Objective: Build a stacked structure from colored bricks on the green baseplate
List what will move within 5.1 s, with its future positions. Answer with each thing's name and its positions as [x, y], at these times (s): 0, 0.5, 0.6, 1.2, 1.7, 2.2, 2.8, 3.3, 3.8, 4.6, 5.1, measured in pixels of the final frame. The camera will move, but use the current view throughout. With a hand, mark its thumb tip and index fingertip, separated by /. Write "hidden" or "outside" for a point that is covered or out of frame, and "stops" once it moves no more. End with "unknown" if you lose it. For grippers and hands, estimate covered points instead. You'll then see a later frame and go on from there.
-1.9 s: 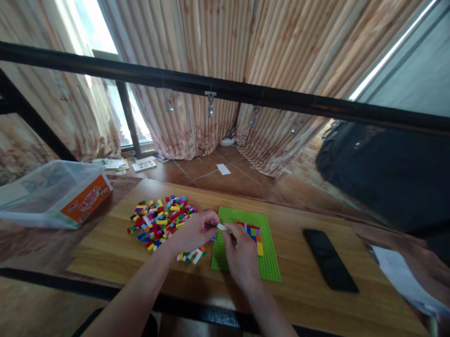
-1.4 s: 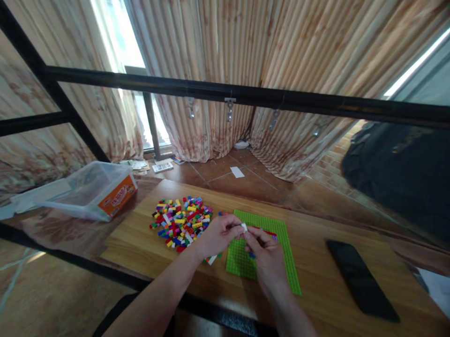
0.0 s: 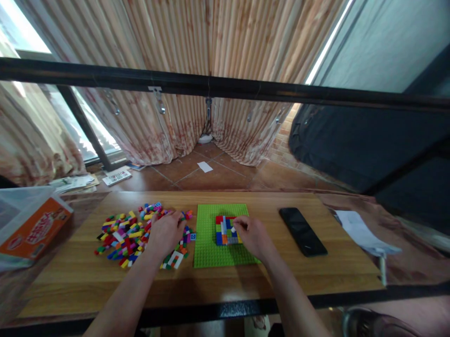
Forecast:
left hand: [184, 220]/[182, 226] [183, 221]/[183, 224] [182, 222]/[183, 225] [182, 220]/[183, 223] [180, 219]/[181, 223] [179, 219]/[180, 223] [176, 220]/[178, 224] [166, 217]/[169, 218] [137, 217]/[145, 212] [140, 215]/[144, 214] [193, 223]/[197, 222]
right hand: [236, 224]/[231, 227] [233, 218]/[226, 217] [235, 220]/[229, 215] [233, 224]/[230, 218] [231, 224]/[225, 217] [231, 221]/[225, 217] [226, 220]/[224, 218] [226, 220]/[224, 217] [224, 220]/[223, 220] [227, 217]/[226, 216] [199, 221]/[196, 218]

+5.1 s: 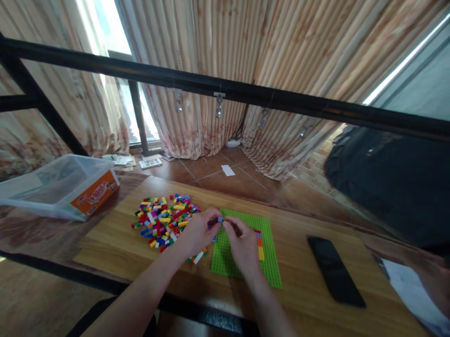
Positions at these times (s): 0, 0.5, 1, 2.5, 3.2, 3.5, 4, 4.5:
small light blue brick: [220, 220] [208, 214] [208, 217] [253, 229] stops
left hand: [220, 224]/[223, 223] [207, 219]/[211, 218] [209, 222]/[214, 218] [239, 248]/[237, 220] [238, 248]/[238, 221] [239, 249]/[240, 222] [239, 250]/[240, 223] [180, 207]/[188, 200]
right hand: [226, 223]/[223, 219] [218, 224]/[214, 225] [218, 224]/[215, 216] [255, 231]/[251, 229] [256, 232]/[252, 227] [257, 226]/[251, 227] [254, 228]/[250, 229] [266, 225]/[259, 225]

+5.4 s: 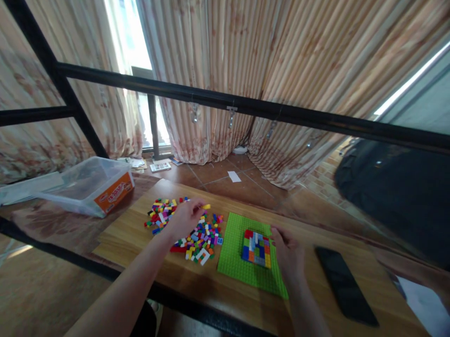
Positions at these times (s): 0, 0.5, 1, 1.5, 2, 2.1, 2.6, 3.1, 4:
yellow brick: [207, 207] [253, 233] [269, 235] [269, 241] [265, 238] stops
left hand: [205, 210]/[207, 210] [255, 237]/[254, 241] [254, 237]/[255, 243] [245, 242]/[247, 241] [245, 245]/[248, 244] [244, 246]/[248, 244] [244, 247]/[249, 244] [243, 244]/[247, 243] [186, 218]/[188, 219]
right hand: [273, 229]/[269, 227] [253, 239]/[253, 227] [269, 240]/[265, 230] [268, 246]/[263, 237] [265, 242]/[260, 232] [265, 241]/[260, 233] [264, 243]/[259, 236] [264, 244]/[260, 235] [265, 245]/[263, 239]

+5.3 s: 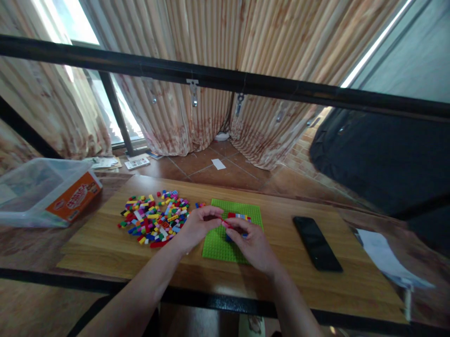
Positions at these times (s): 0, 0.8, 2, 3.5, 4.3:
red brick: [226, 225] [251, 217] [248, 221] stops
left hand: [223, 223]/[225, 215] [225, 223]/[224, 219] [229, 235]/[234, 230] [168, 210]/[170, 210] [174, 209]/[172, 214]
right hand: [228, 231]/[222, 225] [249, 225]/[250, 212] [246, 229]/[244, 216] stops

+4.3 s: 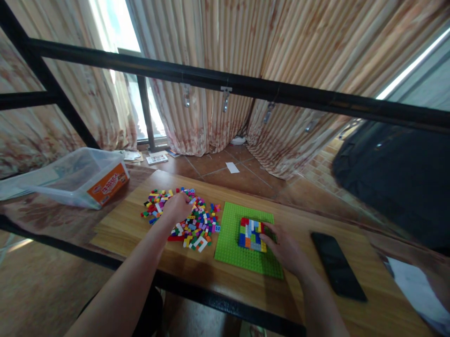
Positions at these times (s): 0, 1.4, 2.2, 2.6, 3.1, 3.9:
pale lavender-blue brick: [193, 201] [220, 215] [207, 209] [211, 211] [207, 211] [217, 216]
left hand: [191, 206]/[189, 210] [227, 214]/[221, 221] [215, 216]/[211, 219] [222, 217]/[218, 221] [211, 218]/[210, 220] [225, 221]/[220, 223]
right hand: [262, 235]/[261, 225] [226, 211]/[221, 217] [221, 213]/[215, 220] [219, 211]/[216, 218] [220, 215]/[213, 217] [224, 210]/[218, 215]

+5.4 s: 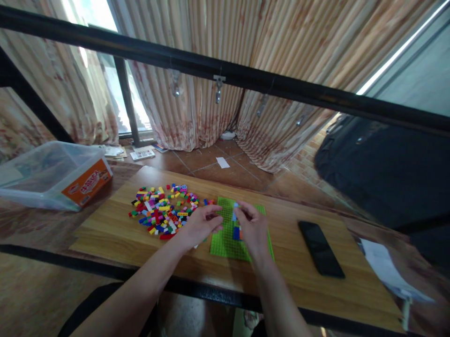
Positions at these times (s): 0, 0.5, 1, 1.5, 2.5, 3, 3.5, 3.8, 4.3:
pale lavender-blue brick: [236, 208] [263, 221] [258, 222] stops
left hand: [225, 219]/[224, 211] [235, 230]/[237, 227] [234, 232]/[237, 230] [234, 233]/[237, 231] [233, 233]/[237, 231] [224, 220]/[227, 217] [198, 199]/[200, 199] [199, 204]/[202, 205] [199, 205]/[203, 206]
right hand: [236, 209]/[235, 203] [265, 220]/[262, 216] [260, 219]/[257, 215] [258, 218]/[256, 216] [258, 220]/[254, 218] [256, 222]/[254, 218] [222, 229]/[215, 226] [218, 227]/[212, 220] [210, 222]/[206, 220]

